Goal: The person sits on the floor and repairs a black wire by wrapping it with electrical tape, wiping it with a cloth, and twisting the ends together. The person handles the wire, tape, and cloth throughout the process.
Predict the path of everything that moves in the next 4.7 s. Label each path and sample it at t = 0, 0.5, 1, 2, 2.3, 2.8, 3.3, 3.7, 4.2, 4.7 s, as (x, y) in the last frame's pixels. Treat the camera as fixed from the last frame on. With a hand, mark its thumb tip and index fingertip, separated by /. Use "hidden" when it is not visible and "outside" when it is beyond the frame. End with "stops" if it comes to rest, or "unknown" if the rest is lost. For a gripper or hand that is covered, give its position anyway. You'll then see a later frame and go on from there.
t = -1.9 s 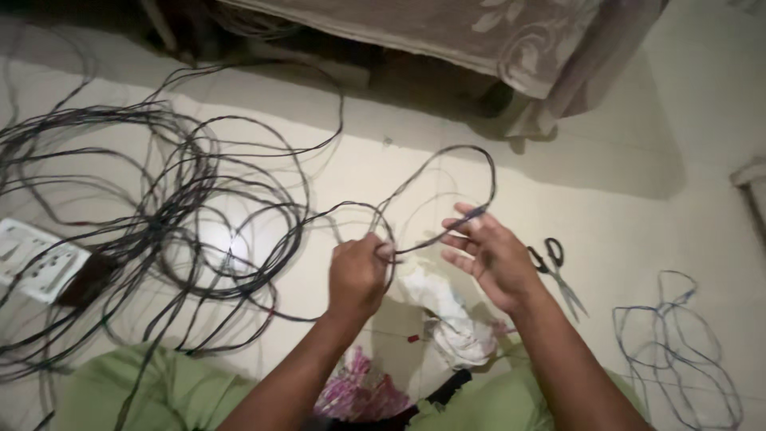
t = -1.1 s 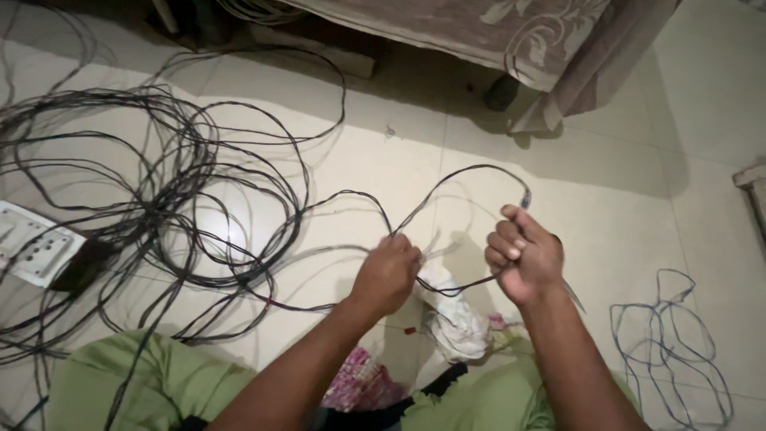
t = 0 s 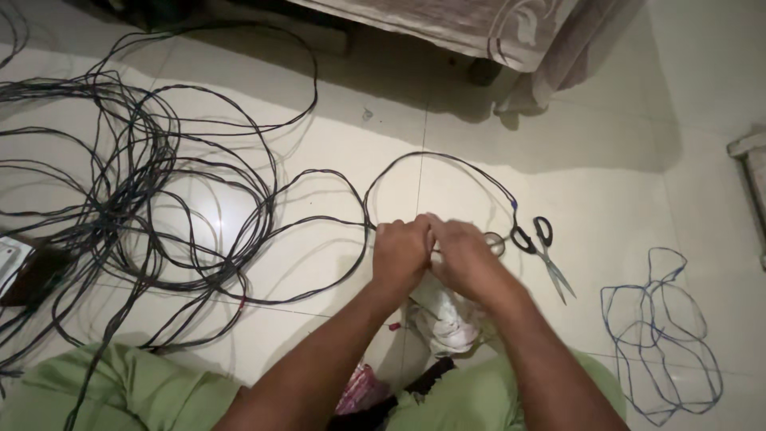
black twisted wire: (371, 225) (403, 212) (354, 235) (334, 281) (331, 278) (349, 276) (349, 287) (352, 277) (368, 271) (365, 279)
white and brown socket board: (19, 271) (19, 271) (18, 247) outside stops
left hand: (436, 231)/(425, 230) (309, 295)/(325, 268) (112, 262)/(137, 235) (300, 267)/(306, 261) (299, 272)/(293, 245) (304, 276)/(311, 267) (341, 294)/(331, 291) (326, 290)/(316, 290) (338, 289)/(331, 286) (326, 273)/(324, 278)
right hand: (433, 246)/(432, 225) (427, 229)/(439, 240) (382, 249)/(392, 253) (370, 276)/(361, 264) (380, 291)/(372, 288) (414, 262)/(404, 256) (360, 290)/(380, 288) (386, 278)/(397, 249) (431, 232)/(425, 247) (418, 261)/(429, 266)

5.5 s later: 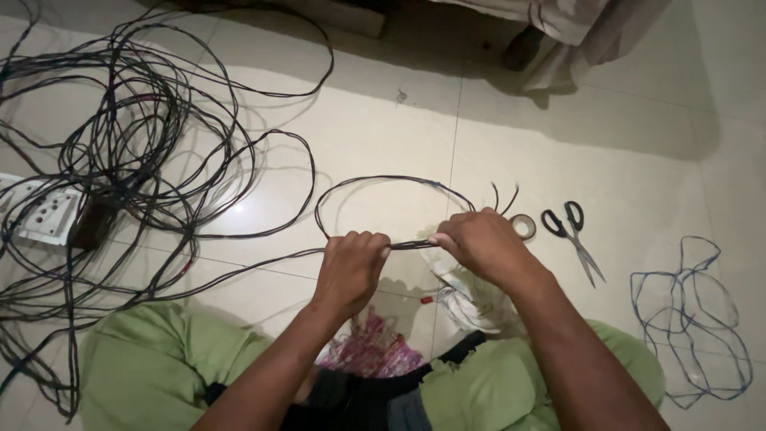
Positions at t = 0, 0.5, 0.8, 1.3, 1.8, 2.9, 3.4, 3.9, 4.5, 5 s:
black twisted wire: (409, 244) (404, 249) (400, 243) (390, 244) (403, 217) (405, 240) (412, 222) (421, 173) (417, 210) (432, 197)
left hand: (387, 250)/(384, 250) (390, 255)/(395, 248) (387, 250)/(397, 240) (358, 249)/(361, 228) (375, 222)/(363, 224) (397, 248)/(392, 246) (370, 231)/(364, 233) (352, 198)/(357, 205) (368, 221)/(368, 217) (416, 203)/(416, 193)
right hand: (433, 239)/(443, 240) (417, 249)/(418, 245) (401, 253)/(399, 244) (422, 245)/(419, 239) (439, 222)/(436, 216) (410, 253)/(412, 239) (437, 231)/(451, 221) (483, 186)/(492, 209) (473, 204)/(465, 223) (458, 190)/(450, 211)

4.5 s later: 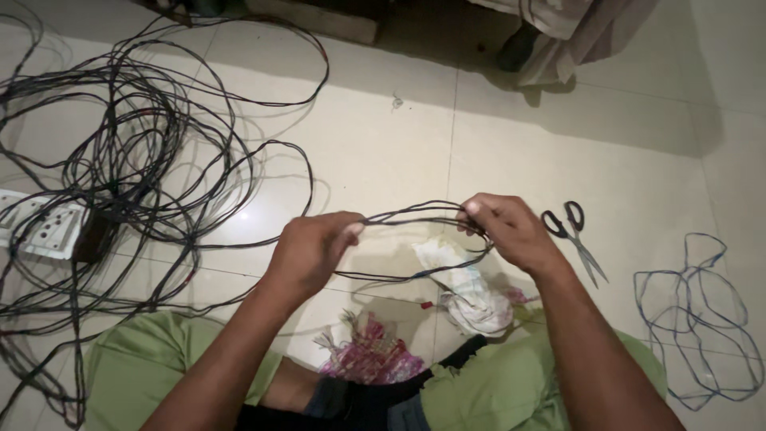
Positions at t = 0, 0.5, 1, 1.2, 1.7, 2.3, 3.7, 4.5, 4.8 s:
black twisted wire: (413, 212) (428, 199) (467, 182) (466, 189) (461, 202) (458, 153) (423, 182) (407, 176) (404, 198)
left hand: (363, 225)/(363, 221) (410, 206)/(410, 195) (450, 189)/(449, 178) (436, 196)/(439, 182) (456, 213)/(460, 197) (401, 159)/(399, 163) (406, 191)/(382, 196) (338, 190)/(325, 194) (343, 227)/(332, 217)
right hand: (470, 205)/(463, 223) (454, 191)/(447, 212) (502, 182)/(484, 200) (507, 198)/(493, 213) (481, 204)/(473, 211) (544, 167)/(525, 194) (488, 195)/(497, 153) (477, 196)/(478, 192) (468, 202)/(467, 203)

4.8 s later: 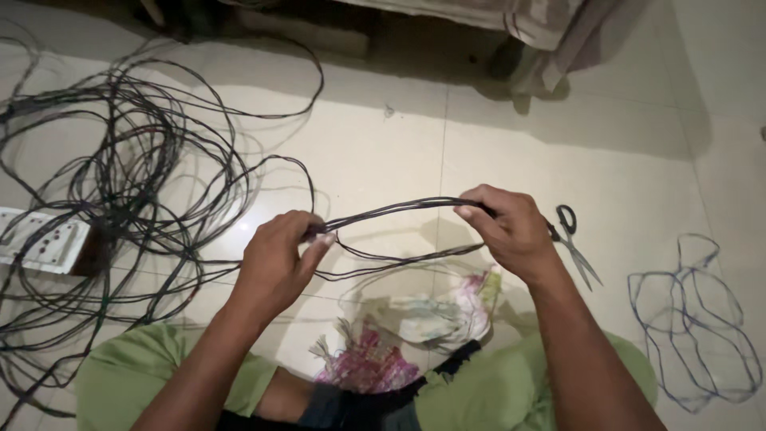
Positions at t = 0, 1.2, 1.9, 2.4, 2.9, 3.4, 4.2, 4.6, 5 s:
black twisted wire: (395, 208) (365, 185) (430, 168) (423, 224) (438, 236) (442, 231) (435, 239) (433, 239) (437, 220)
left hand: (336, 237)/(325, 228) (437, 216)/(434, 203) (370, 172)/(365, 174) (408, 242)/(402, 200) (417, 241)/(415, 235) (420, 237)/(410, 241) (419, 241)/(411, 243) (416, 241)/(409, 244) (413, 221)/(404, 231)
right hand: (458, 210)/(457, 212) (443, 225)/(450, 218) (510, 193)/(495, 214) (445, 228)/(443, 229) (471, 221)/(464, 249) (469, 224)/(481, 225) (455, 248)/(458, 230) (464, 222)/(452, 213) (477, 205)/(478, 189)

